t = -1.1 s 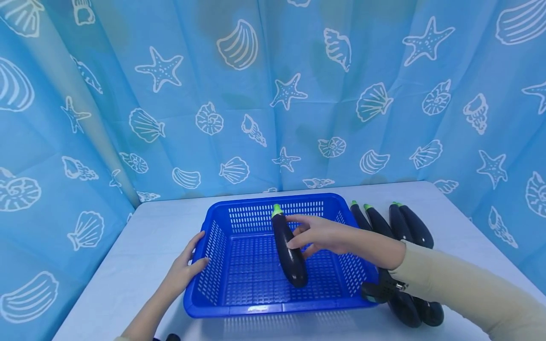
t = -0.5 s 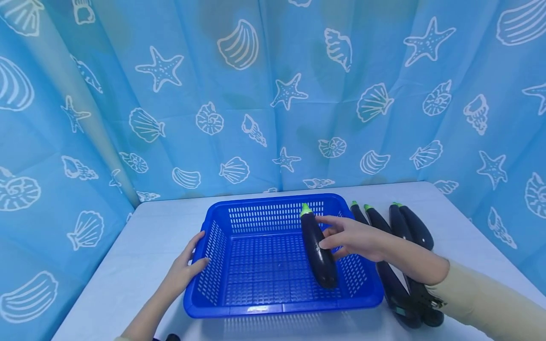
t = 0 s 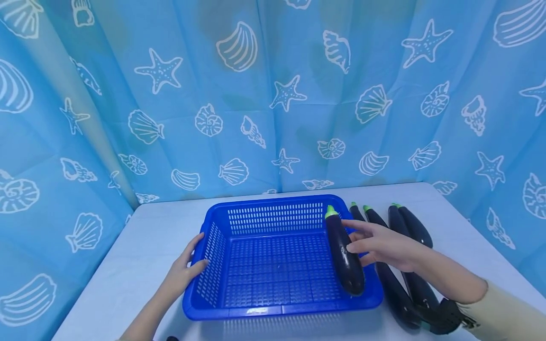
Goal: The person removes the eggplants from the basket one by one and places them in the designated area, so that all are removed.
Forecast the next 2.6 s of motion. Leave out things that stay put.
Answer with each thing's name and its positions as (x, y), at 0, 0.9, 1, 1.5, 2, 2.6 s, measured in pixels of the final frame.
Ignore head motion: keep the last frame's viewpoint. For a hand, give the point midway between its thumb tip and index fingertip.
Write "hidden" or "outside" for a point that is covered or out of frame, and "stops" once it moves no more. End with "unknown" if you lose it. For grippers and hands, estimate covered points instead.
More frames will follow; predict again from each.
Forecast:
dark purple eggplant: (343, 253) (395, 253) (401, 253) (426, 262) (438, 274) (445, 283)
right hand: (346, 229) (398, 230) (403, 231) (429, 240) (433, 254) (439, 265)

